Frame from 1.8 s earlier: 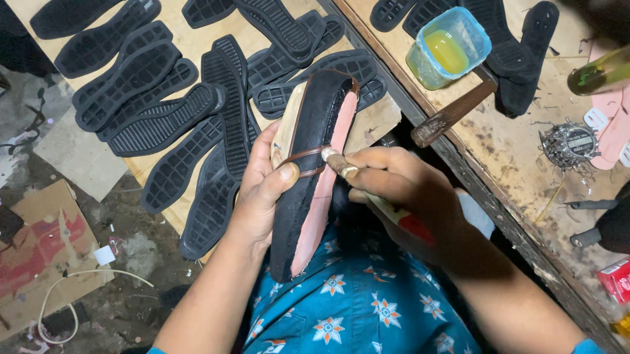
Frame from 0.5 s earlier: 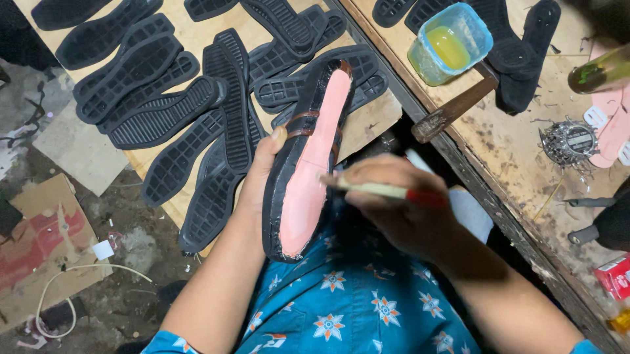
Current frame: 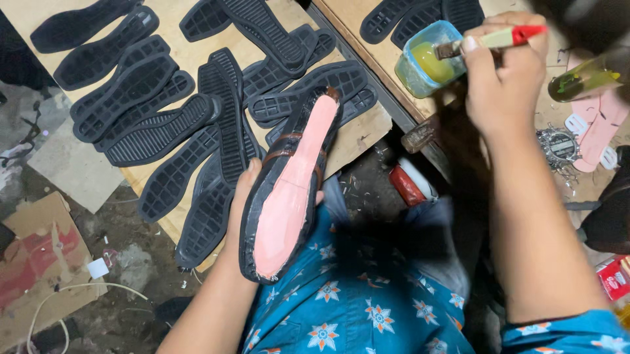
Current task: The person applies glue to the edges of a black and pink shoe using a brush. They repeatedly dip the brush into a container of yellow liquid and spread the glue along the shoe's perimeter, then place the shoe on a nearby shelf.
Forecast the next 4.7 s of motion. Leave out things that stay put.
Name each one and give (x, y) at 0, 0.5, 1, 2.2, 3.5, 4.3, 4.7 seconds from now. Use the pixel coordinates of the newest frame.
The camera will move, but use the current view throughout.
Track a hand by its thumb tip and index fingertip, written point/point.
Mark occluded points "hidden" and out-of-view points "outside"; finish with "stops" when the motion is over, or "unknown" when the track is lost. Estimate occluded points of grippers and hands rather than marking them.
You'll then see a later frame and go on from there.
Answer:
black and pink shoe with brown straps: (291, 184) (297, 181) (331, 176) (337, 152) (335, 149) (290, 182) (293, 194)
glue brush with cream handle and red tip: (490, 41) (465, 43) (434, 97) (402, 181) (413, 226) (345, 150) (331, 134)
left hand: (254, 159)/(297, 154) (258, 161)/(308, 160) (299, 154)/(340, 131) (313, 135)/(320, 117) (309, 113)/(347, 110) (238, 164)/(314, 169) (272, 185)/(314, 193)
right hand: (471, 50)/(469, 48) (460, 58)/(467, 52) (416, 100)/(410, 101) (378, 180)/(383, 166) (387, 232)/(383, 218) (332, 146)/(333, 132) (352, 162)/(362, 111)

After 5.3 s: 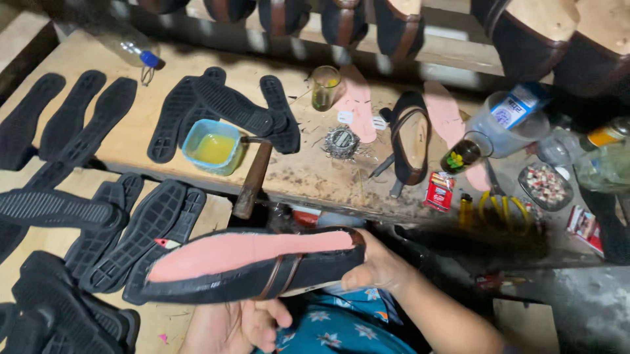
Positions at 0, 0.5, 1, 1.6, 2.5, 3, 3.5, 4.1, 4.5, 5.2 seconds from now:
black and pink shoe with brown straps: (252, 265) (520, 77) (472, 29) (462, 27) (462, 27) hidden hidden hidden hidden hidden
left hand: (229, 265)/(284, 276) (295, 243)/(323, 244) (267, 256)/(299, 255) (273, 282)/(286, 275) (304, 235)/(309, 237) (307, 217)/(317, 229) (308, 213)/(314, 216) (307, 240)/(305, 245) (316, 267)/(312, 249) (314, 265)/(311, 245)
right hand: (347, 285)/(308, 244) (501, 164)/(544, 132) (458, 61)/(504, 7) (446, 87)/(498, 38) (348, 199)/(342, 203) (334, 197)/(326, 203) (319, 197)/(313, 200) (319, 233)/(316, 233) (335, 256)/(330, 238) (349, 250)/(345, 232)

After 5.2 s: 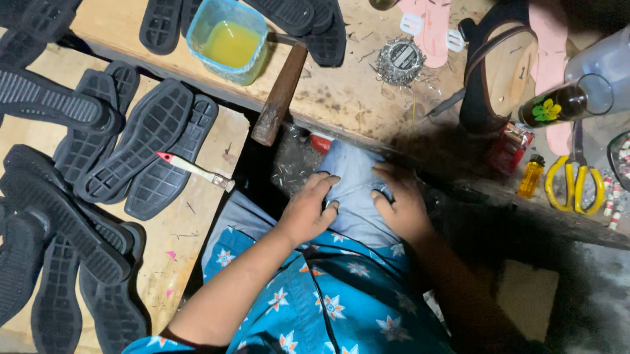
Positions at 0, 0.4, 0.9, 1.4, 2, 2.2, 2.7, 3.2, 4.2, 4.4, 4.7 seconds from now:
left hand: (335, 205)/(335, 184) (345, 196)/(341, 192) (327, 210)/(330, 194) (319, 208)/(323, 198) (269, 213)/(235, 187) (256, 190)/(238, 184) (263, 196)/(261, 185) (269, 194)/(267, 186) (264, 234)/(240, 208) (258, 232)/(237, 210) (252, 239)/(232, 219)
right hand: (375, 194)/(376, 174) (359, 189)/(366, 188) (356, 201)/(349, 188) (354, 206)/(350, 188) (243, 170)/(242, 165) (239, 174)/(235, 175) (252, 155)/(247, 158) (280, 195)/(279, 193) (313, 213)/(307, 203) (285, 228)/(269, 201) (277, 238)/(261, 215)

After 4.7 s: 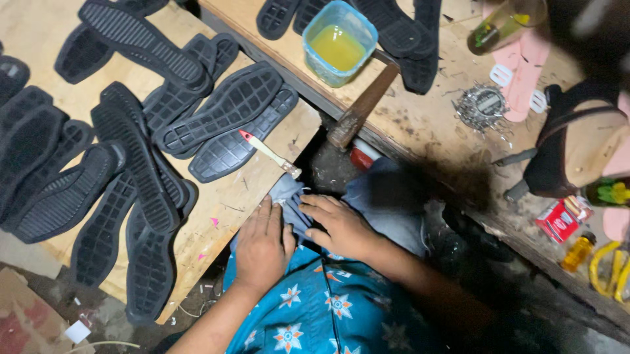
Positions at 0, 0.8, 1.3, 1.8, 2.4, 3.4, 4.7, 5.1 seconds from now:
glue brush with cream handle and red tip: (270, 153) (270, 153) (270, 153) (270, 153) (270, 153) (270, 153) (348, 18) (384, 8)
black and pink shoe with brown straps: (579, 143) (573, 144) (591, 146) (317, 213) (260, 244) (213, 259) (217, 246) (229, 242)
left hand: (289, 229)/(277, 204) (282, 230)/(272, 207) (281, 241)/(277, 221) (294, 238)/(290, 170) (269, 255)/(256, 207) (190, 230)/(182, 204) (166, 213)/(195, 199) (183, 207)/(224, 197)
right hand: (311, 235)/(302, 209) (549, 160)/(618, 158) (613, 171)/(606, 159) (381, 220)/(358, 209) (267, 232)/(265, 196) (315, 135)/(314, 128) (345, 28)/(359, 21) (383, 23)/(388, 21)

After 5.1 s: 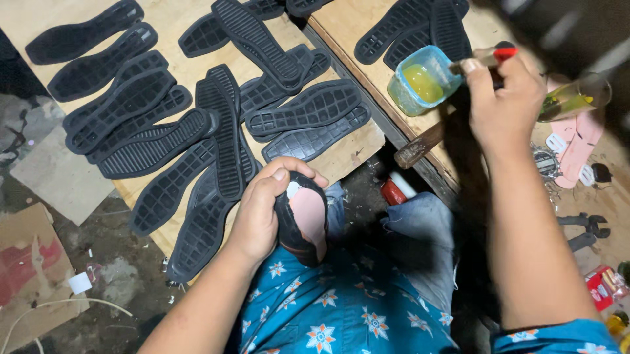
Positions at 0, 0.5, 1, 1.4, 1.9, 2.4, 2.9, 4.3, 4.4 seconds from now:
glue brush with cream handle and red tip: (482, 60) (404, 196) (384, 222) (374, 246) (361, 255) (374, 253) (398, 233) (380, 184) (378, 194)
black and pink shoe with brown straps: (303, 216) (316, 225) (320, 226) (322, 223) (326, 223) (328, 224) (315, 222) (325, 223) (327, 221)
left hand: (281, 174)/(311, 176) (302, 183)/(329, 184) (306, 189)/(331, 188) (307, 187)/(330, 184) (312, 186)/(329, 179) (312, 193)/(333, 183) (299, 191)/(321, 183) (324, 199)/(336, 192) (319, 198)/(334, 190)
right hand: (474, 72)/(477, 71) (381, 200)/(392, 179) (356, 222)/(363, 209) (349, 240)/(359, 228) (338, 246)/(343, 231) (349, 243)/(359, 230) (372, 231)/(381, 228) (380, 189)/(369, 175) (382, 193)/(368, 183)

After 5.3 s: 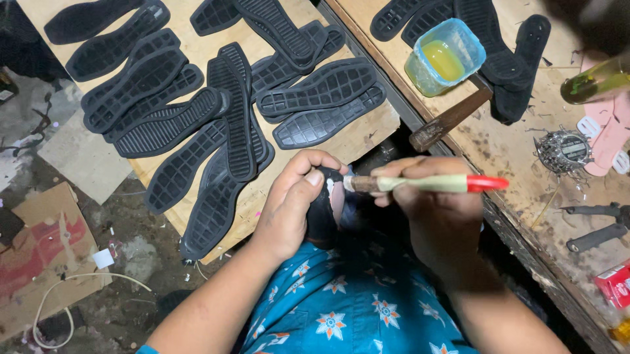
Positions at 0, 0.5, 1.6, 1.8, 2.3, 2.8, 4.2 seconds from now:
glue brush with cream handle and red tip: (425, 184) (405, 227) (396, 239) (406, 238) (397, 233) (483, 233) outside
black and pink shoe with brown straps: (327, 205) (333, 205) (335, 208) (335, 206) (336, 206) (334, 190) outside
left hand: (315, 177)/(336, 170) (325, 175)/(342, 169) (330, 171)/(344, 171) (323, 170)/(340, 167) (329, 173)/(344, 167) (357, 212)/(341, 164) (314, 185)/(340, 184)
right hand: (402, 184)/(410, 170) (383, 236)/(383, 227) (376, 236)/(375, 226) (381, 232)/(383, 224) (378, 235)/(379, 225) (467, 217)/(457, 202) outside

